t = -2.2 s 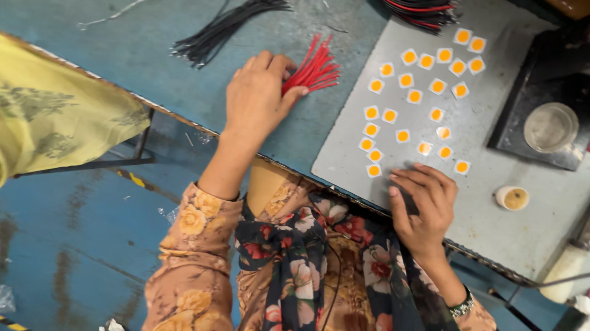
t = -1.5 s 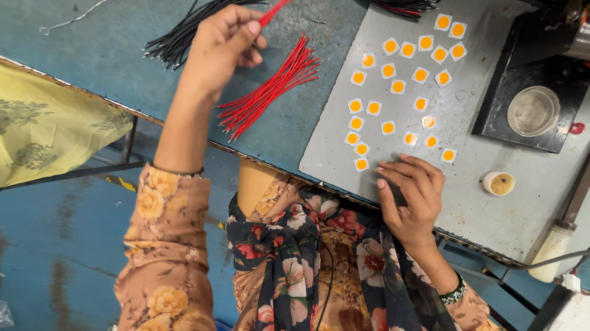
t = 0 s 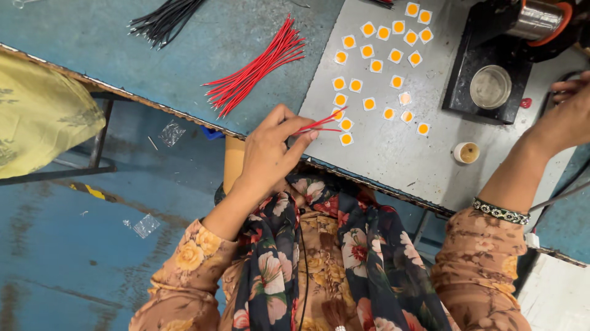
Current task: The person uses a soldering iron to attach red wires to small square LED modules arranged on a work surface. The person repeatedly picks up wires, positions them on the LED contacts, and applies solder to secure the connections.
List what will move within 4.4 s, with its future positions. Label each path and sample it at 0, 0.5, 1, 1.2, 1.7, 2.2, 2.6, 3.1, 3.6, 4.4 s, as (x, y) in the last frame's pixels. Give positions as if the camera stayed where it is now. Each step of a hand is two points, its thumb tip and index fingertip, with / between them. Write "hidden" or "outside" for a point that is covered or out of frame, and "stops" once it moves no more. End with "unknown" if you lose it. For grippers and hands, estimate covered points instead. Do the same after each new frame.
small bunch of red wires: (318, 124) (322, 126) (332, 139) (325, 136) (318, 140) (315, 138) (317, 134) (319, 134) (321, 138) (321, 139)
blue soldering iron: hidden hidden hidden (549, 81) (462, 202) (451, 197) (428, 195) (415, 191) (416, 198) (405, 197)
left hand: (314, 133)/(313, 126) (317, 135)/(312, 131) (322, 145)/(324, 135) (321, 144)/(321, 134) (311, 146)/(313, 135) (310, 143)/(310, 136) (314, 137)/(311, 132) (316, 139)/(313, 132) (313, 142)/(312, 135) (308, 144)/(313, 134)

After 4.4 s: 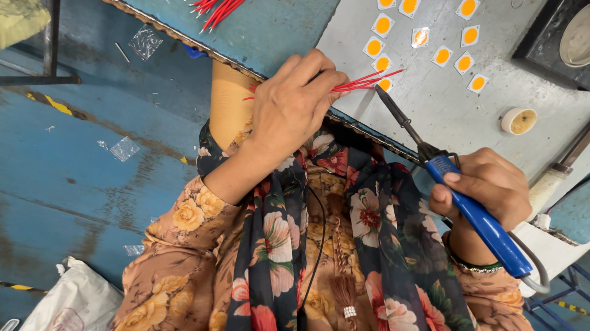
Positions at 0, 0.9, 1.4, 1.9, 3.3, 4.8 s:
blue soldering iron: (447, 175) (452, 170) (458, 170) (448, 167) (458, 167) (454, 170)
left hand: (333, 91)/(342, 78) (340, 94)/(340, 81) (340, 94)/(340, 82) (340, 94)/(340, 82) (342, 91)/(340, 80) (348, 91)/(344, 80)
right hand: (433, 181)/(459, 178) (441, 176)/(466, 170) (447, 177)/(465, 173) (436, 174)/(462, 171) (460, 180)/(484, 164) (449, 186)/(464, 172)

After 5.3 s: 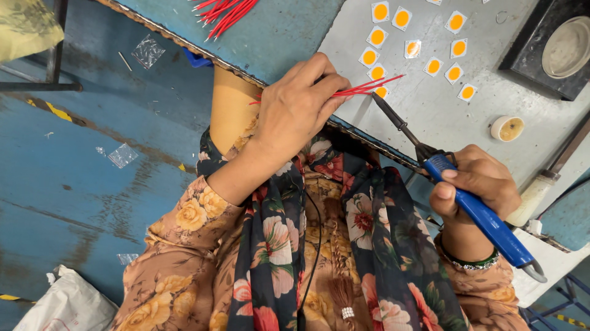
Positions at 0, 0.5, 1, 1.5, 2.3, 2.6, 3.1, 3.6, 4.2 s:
small bunch of red wires: (353, 90) (352, 91) (353, 89) (352, 89) (355, 88) (354, 88) (361, 86) (337, 39) (337, 81)
blue soldering iron: (445, 172) (447, 167) (453, 171) (435, 169) (464, 176) (475, 175) (489, 177) (499, 180) (494, 174)
left hand: (346, 97)/(344, 86) (346, 97)/(344, 86) (345, 96)/(343, 84) (343, 95)/(342, 84) (343, 96)/(345, 82) (349, 94)/(345, 84) (352, 95)/(352, 81) (338, 58)/(339, 37) (335, 89)/(331, 78)
right hand: (437, 183)/(457, 172) (438, 174)/(459, 169) (450, 188)/(478, 174) (423, 177)/(445, 175) (465, 194)/(493, 180) (480, 190)/(508, 177) (498, 190)/(525, 179) (506, 193)/(534, 181) (503, 189)/(534, 177)

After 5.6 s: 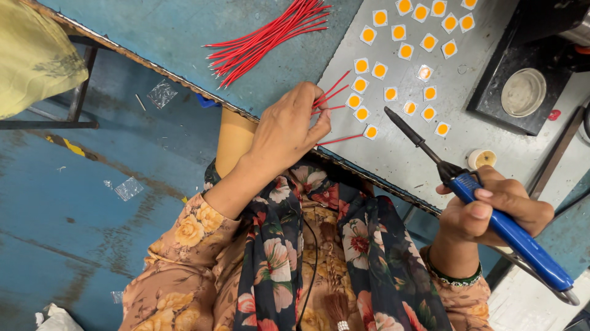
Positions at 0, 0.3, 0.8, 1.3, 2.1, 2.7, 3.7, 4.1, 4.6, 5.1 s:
small bunch of red wires: (324, 98) (328, 100) (333, 112) (336, 111) stops
blue soldering iron: (470, 190) (472, 190) (444, 182) (431, 177) (416, 178) (435, 177) (425, 170) (440, 177) (426, 172) (434, 181)
left hand: (327, 113)/(317, 100) (333, 115)/(322, 105) (339, 120)/(330, 112) stops
right hand: (481, 205)/(505, 192) (482, 204)/(505, 192) (447, 195)/(465, 178) (429, 188)/(437, 176) (406, 185)/(426, 180) (433, 189)/(452, 175) (427, 179)/(441, 168) (445, 187)/(463, 170) (428, 183)/(444, 166) (431, 193)/(446, 178)

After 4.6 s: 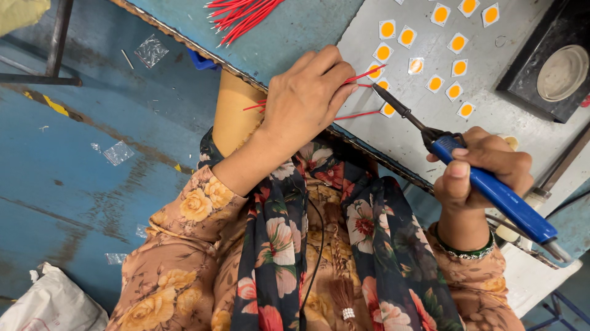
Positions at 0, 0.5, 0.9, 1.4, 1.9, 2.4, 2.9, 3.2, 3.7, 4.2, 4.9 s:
blue soldering iron: (454, 154) (461, 164) (449, 158) (452, 157) (450, 157) (444, 158) (437, 159) (435, 156) (455, 158) (436, 158) (448, 158)
right hand: (456, 166)/(473, 147) (459, 177)/(474, 161) (451, 171)/(470, 158) (453, 171)/(471, 156) (453, 167)/(473, 153) (437, 165)/(460, 157) (429, 163)/(447, 160) (429, 161)/(448, 159) (458, 173)/(478, 157) (427, 167)/(444, 162) (448, 169)/(469, 157)

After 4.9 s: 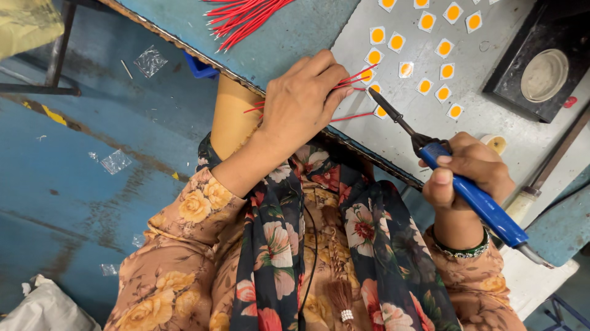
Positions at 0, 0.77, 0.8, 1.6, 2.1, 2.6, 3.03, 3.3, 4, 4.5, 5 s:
small bunch of red wires: (348, 80) (350, 81) (350, 81) (349, 80) (348, 80) (359, 67) (358, 71) (353, 76) stops
blue soldering iron: (440, 159) (427, 163) (427, 163) (439, 159) (424, 157) (582, 165) (583, 151) (570, 154) (490, 166) (450, 153) (431, 152)
left hand: (351, 90)/(343, 80) (351, 92)/(343, 81) (351, 92)/(343, 80) (351, 90)/(343, 80) (351, 91)/(342, 80) (362, 77)/(353, 71) (366, 81)/(357, 71) (361, 86)/(354, 74) (354, 83)/(347, 76) stops
right hand: (440, 169)/(460, 158) (424, 168)/(441, 166) (423, 169)/(439, 167) (443, 172)/(454, 161) (423, 162)/(435, 158) outside/(589, 172) outside outside (513, 172)/(518, 170) (450, 157)/(460, 153) (431, 156)/(439, 158)

